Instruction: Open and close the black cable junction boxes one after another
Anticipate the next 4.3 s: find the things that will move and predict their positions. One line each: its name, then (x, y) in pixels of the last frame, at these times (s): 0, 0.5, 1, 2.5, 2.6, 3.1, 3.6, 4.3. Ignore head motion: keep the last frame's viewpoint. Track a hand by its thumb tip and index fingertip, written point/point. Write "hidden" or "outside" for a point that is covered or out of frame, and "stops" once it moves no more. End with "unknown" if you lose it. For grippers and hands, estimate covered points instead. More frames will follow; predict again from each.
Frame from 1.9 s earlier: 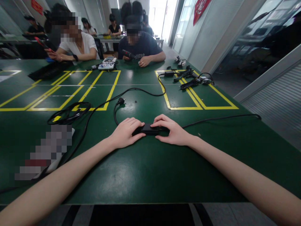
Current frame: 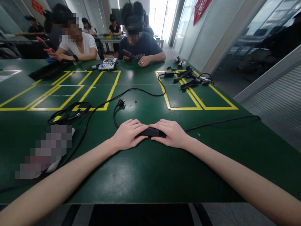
black junction box base: (151, 134) (150, 134) (149, 133) (149, 135) (149, 136) (160, 120) (217, 90) (210, 103)
black junction box lid: (151, 131) (150, 132) (148, 129) (149, 130) (149, 130) (159, 116) (216, 87) (210, 100)
black power cable with circuit board: (151, 132) (150, 133) (149, 131) (150, 133) (150, 134) (160, 118) (217, 89) (210, 102)
left hand: (148, 136)/(149, 128) (148, 137)/(149, 129) (147, 135)/(149, 127) (147, 136)/(145, 129) (148, 137)/(146, 129) (141, 129)/(146, 122) (142, 130)/(148, 130) (143, 131)/(148, 131)
right hand: (150, 139)/(148, 129) (151, 138)/(149, 131) (156, 133)/(148, 129) (152, 141)/(142, 130) (152, 142)/(142, 130) (163, 123)/(155, 112) (213, 94)/(219, 81) (210, 103)/(210, 99)

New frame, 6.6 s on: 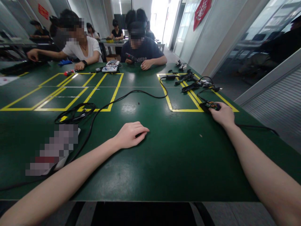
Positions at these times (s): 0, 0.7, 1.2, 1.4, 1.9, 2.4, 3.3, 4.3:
black junction box base: (213, 108) (155, 136) (155, 137) (154, 137) (154, 134) stops
black junction box lid: hidden (152, 125) (152, 122) (154, 120) (153, 117) stops
black power cable with circuit board: (214, 105) (157, 131) (157, 131) (157, 130) (155, 127) (157, 127) (154, 125) (152, 123)
left hand: (145, 132)/(149, 133) (150, 138)/(152, 127) (148, 138)/(152, 125) (150, 143)/(152, 124) (146, 134)/(150, 122) (149, 137)/(151, 123) (144, 128)/(147, 122) (141, 123)/(142, 124)
right hand: (207, 108)/(209, 104) (157, 135)/(152, 128) (157, 137)/(152, 129) (157, 135)/(153, 126) (156, 132)/(156, 126) (156, 131)/(155, 125) (160, 126)/(156, 121) (162, 126)/(160, 124)

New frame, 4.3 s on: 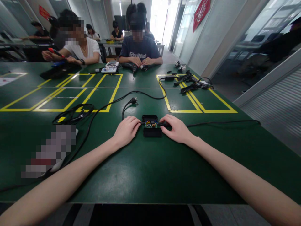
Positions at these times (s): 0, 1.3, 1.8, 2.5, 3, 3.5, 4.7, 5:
black power cable with circuit board: (151, 124) (152, 132) (152, 128) stops
left hand: (140, 124)/(141, 125) (142, 131)/(142, 131) (142, 128)/(144, 128) (142, 127)/(143, 128) (142, 127)/(143, 129) (144, 132)/(145, 121) (144, 133)/(147, 124) (144, 133)/(147, 124)
right hand: (161, 127)/(159, 125) (164, 132)/(162, 132) (162, 132)/(160, 130) (160, 128)/(157, 128) (160, 128)/(157, 129) (160, 124)/(155, 118) stops

